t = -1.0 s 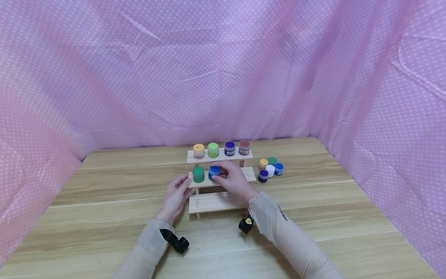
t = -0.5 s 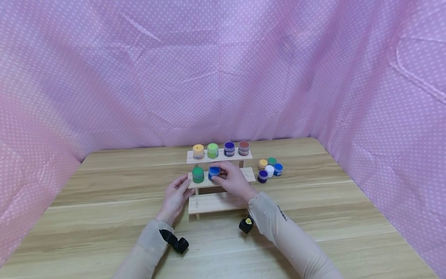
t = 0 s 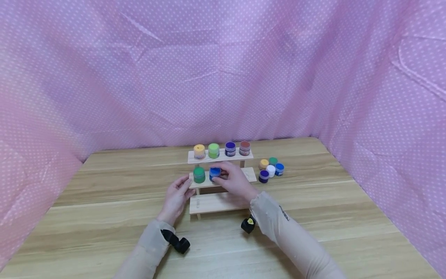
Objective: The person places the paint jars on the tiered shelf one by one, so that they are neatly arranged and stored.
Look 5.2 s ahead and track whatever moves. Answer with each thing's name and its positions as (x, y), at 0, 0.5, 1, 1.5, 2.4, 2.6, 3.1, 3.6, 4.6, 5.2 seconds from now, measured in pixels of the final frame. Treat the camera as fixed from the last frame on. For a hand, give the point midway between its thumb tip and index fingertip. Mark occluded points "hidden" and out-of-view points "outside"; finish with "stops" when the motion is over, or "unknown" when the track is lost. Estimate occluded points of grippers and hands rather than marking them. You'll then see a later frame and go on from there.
right hand: (209, 174) (209, 174) (209, 174) (210, 173) (230, 166) (238, 165) (251, 165) (265, 163) (278, 165) (278, 168)

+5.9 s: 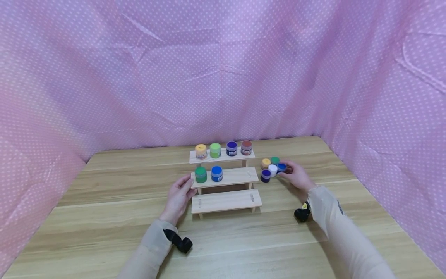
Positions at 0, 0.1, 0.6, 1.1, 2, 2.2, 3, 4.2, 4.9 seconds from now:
blue paint jar: (282, 168) (282, 168) (281, 169) (281, 170) (282, 172) (283, 172) (282, 167) (259, 168) (249, 168)
right hand: (278, 170) (278, 169) (279, 168) (280, 169) (280, 171) (281, 170) (280, 167) (257, 165) (247, 166)

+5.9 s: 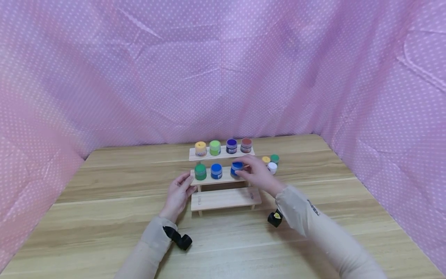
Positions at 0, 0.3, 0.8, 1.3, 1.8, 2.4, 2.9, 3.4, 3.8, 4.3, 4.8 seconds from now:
right hand: (232, 168) (231, 169) (230, 170) (230, 172) (230, 172) (237, 165) (252, 155) (269, 148) (277, 148) (277, 153) (274, 156)

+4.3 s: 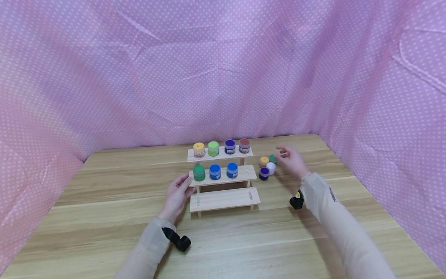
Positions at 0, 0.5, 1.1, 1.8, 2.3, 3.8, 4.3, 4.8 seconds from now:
dark green paint jar: (272, 160) (272, 160) (272, 159) (273, 158) (274, 159) (281, 171) stops
right hand: (275, 152) (272, 155) (269, 155) (271, 156) (271, 158) (280, 169) stops

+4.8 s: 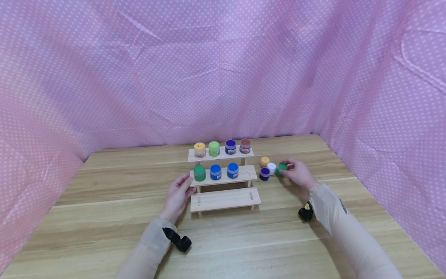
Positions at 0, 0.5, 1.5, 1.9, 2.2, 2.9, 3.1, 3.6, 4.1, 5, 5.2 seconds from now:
dark green paint jar: (281, 170) (283, 165) (277, 158) (269, 158) (262, 159) (252, 163) (251, 164) (249, 167) stops
right hand: (280, 168) (282, 164) (275, 157) (266, 157) (259, 157) (249, 162) (248, 163) (246, 166) (245, 169) stops

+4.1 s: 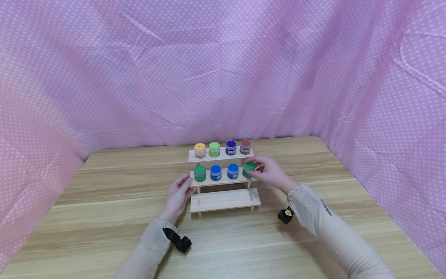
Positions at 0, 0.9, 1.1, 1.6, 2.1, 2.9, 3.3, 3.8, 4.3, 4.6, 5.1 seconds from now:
right hand: (245, 169) (245, 171) (245, 171) (245, 170) (249, 165) (266, 157) (273, 156) (281, 157) (281, 163) (280, 165) (274, 168)

